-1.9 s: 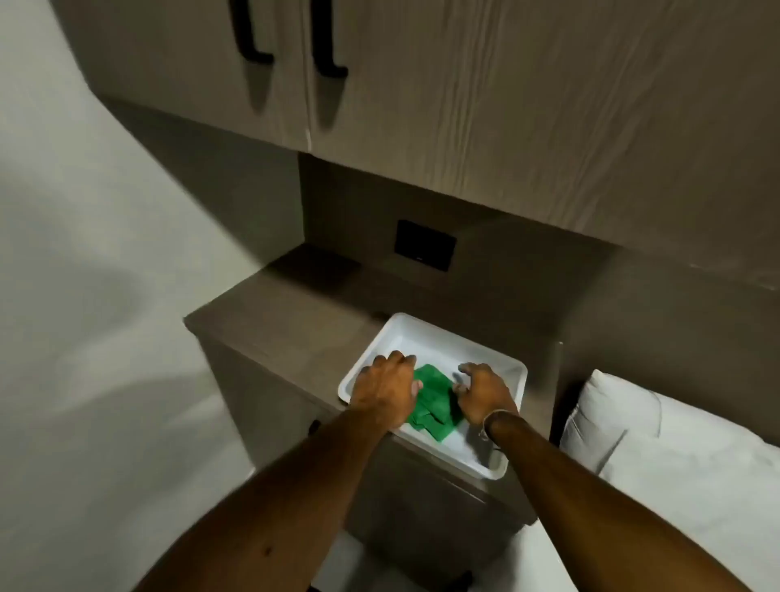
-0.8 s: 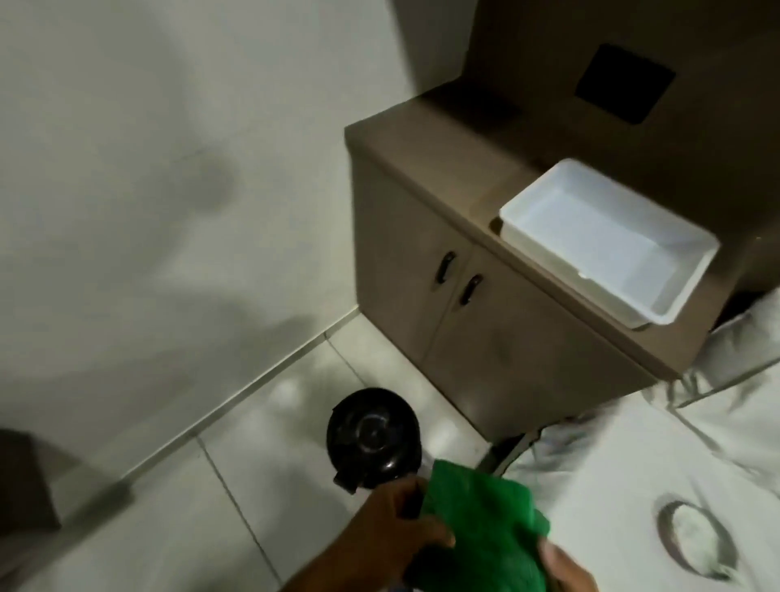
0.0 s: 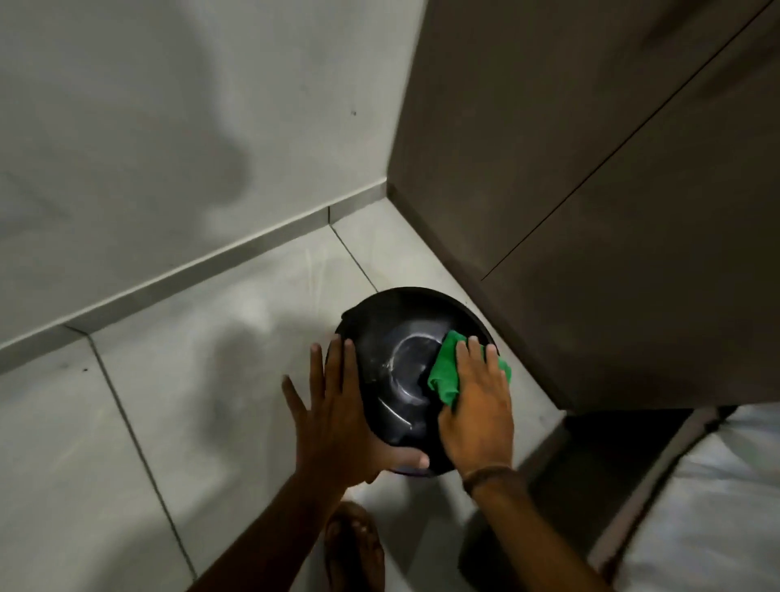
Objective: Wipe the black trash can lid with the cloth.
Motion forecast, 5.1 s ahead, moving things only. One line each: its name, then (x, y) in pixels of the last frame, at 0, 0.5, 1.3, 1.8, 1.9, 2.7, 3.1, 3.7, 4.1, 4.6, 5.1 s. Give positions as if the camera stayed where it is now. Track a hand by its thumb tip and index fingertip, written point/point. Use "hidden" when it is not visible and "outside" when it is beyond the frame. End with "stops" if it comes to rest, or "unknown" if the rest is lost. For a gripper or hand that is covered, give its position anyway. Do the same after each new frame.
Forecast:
green cloth: (461, 367) (458, 418) (401, 412) (368, 334) (397, 310) (476, 446) (443, 317) (443, 425) (468, 399) (503, 381) (479, 376)
black lidded trash can: (414, 376) (414, 376) (414, 376) (414, 376) (414, 376) (414, 376) (414, 376) (414, 376) (414, 376) (421, 390) (407, 455)
left hand: (438, 459)/(345, 343) (425, 480)/(348, 345) (405, 441)/(342, 343) (428, 465)/(336, 347) (426, 466)/(337, 345) (431, 477)/(351, 344) (428, 476)/(351, 344) (427, 473)/(353, 347) (430, 473)/(356, 345) (429, 482)/(365, 344) (346, 402)/(418, 301)
right hand: (456, 409)/(465, 344) (451, 457)/(451, 386) (386, 440)/(386, 376) (369, 363)/(349, 325) (403, 328)/(389, 302) (454, 465)/(496, 430) (434, 337)/(433, 304) (446, 465)/(438, 399) (469, 432)/(468, 372) (494, 408)/(503, 365) (475, 392)/(480, 359)

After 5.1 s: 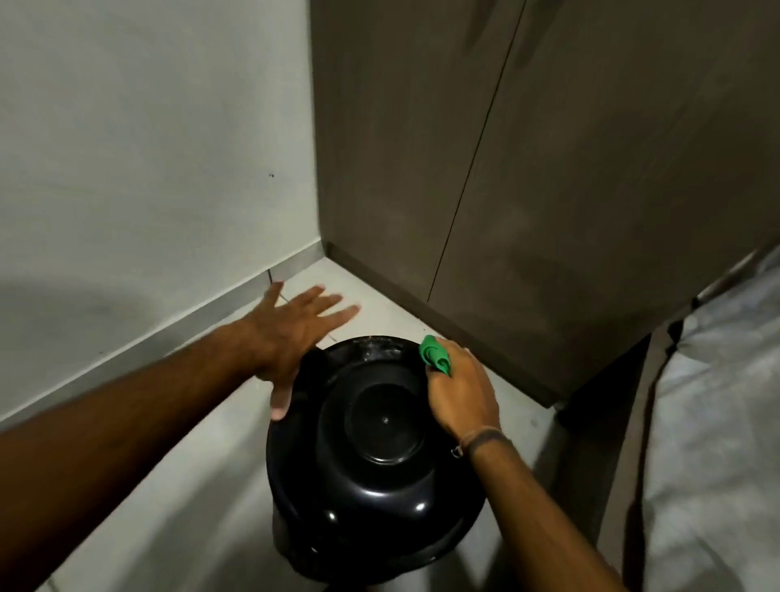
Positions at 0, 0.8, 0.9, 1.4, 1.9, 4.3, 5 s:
green cloth: (435, 354) (350, 346) (386, 345) (354, 385) (308, 375) (263, 413) (415, 480)
black lidded trash can: (378, 452) (380, 432) stops
left hand: (299, 411)/(353, 292) (412, 491)/(263, 408) (401, 489)/(271, 406) (412, 524)/(278, 410) (367, 457)/(260, 412) (367, 456)/(249, 423) (401, 488)/(280, 409)
right hand: (435, 369)/(432, 339) (356, 363)/(333, 342) (389, 360)/(376, 337) (369, 425)/(337, 366) (289, 410)/(288, 367) (278, 425)/(282, 403) (416, 528)/(385, 448)

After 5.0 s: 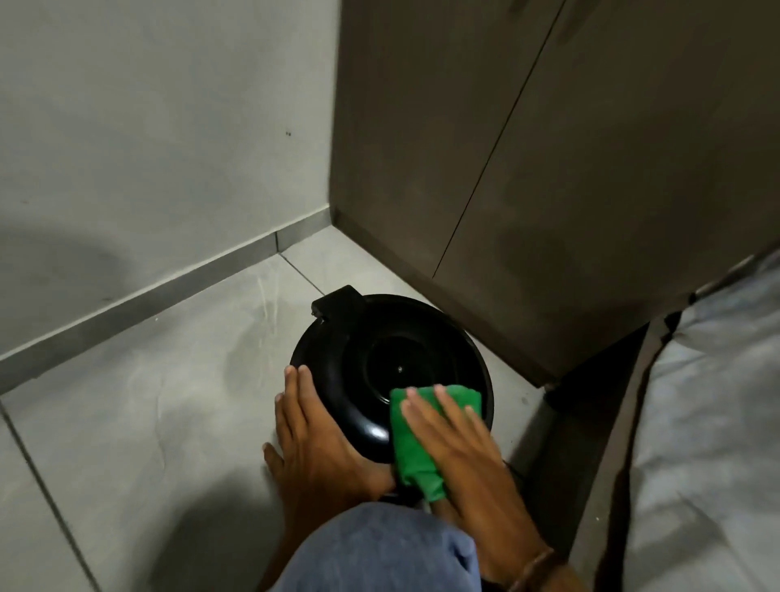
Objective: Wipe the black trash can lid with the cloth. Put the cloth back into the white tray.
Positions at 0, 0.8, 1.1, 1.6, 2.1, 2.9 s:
green cloth: (427, 433) (438, 310) (499, 392) hidden hidden outside
left hand: (413, 440)/(300, 360) (445, 475)/(312, 360) (448, 476)/(313, 362) unknown
right hand: (423, 478)/(401, 402) (437, 323)/(426, 310) (490, 410)/(481, 391) unknown

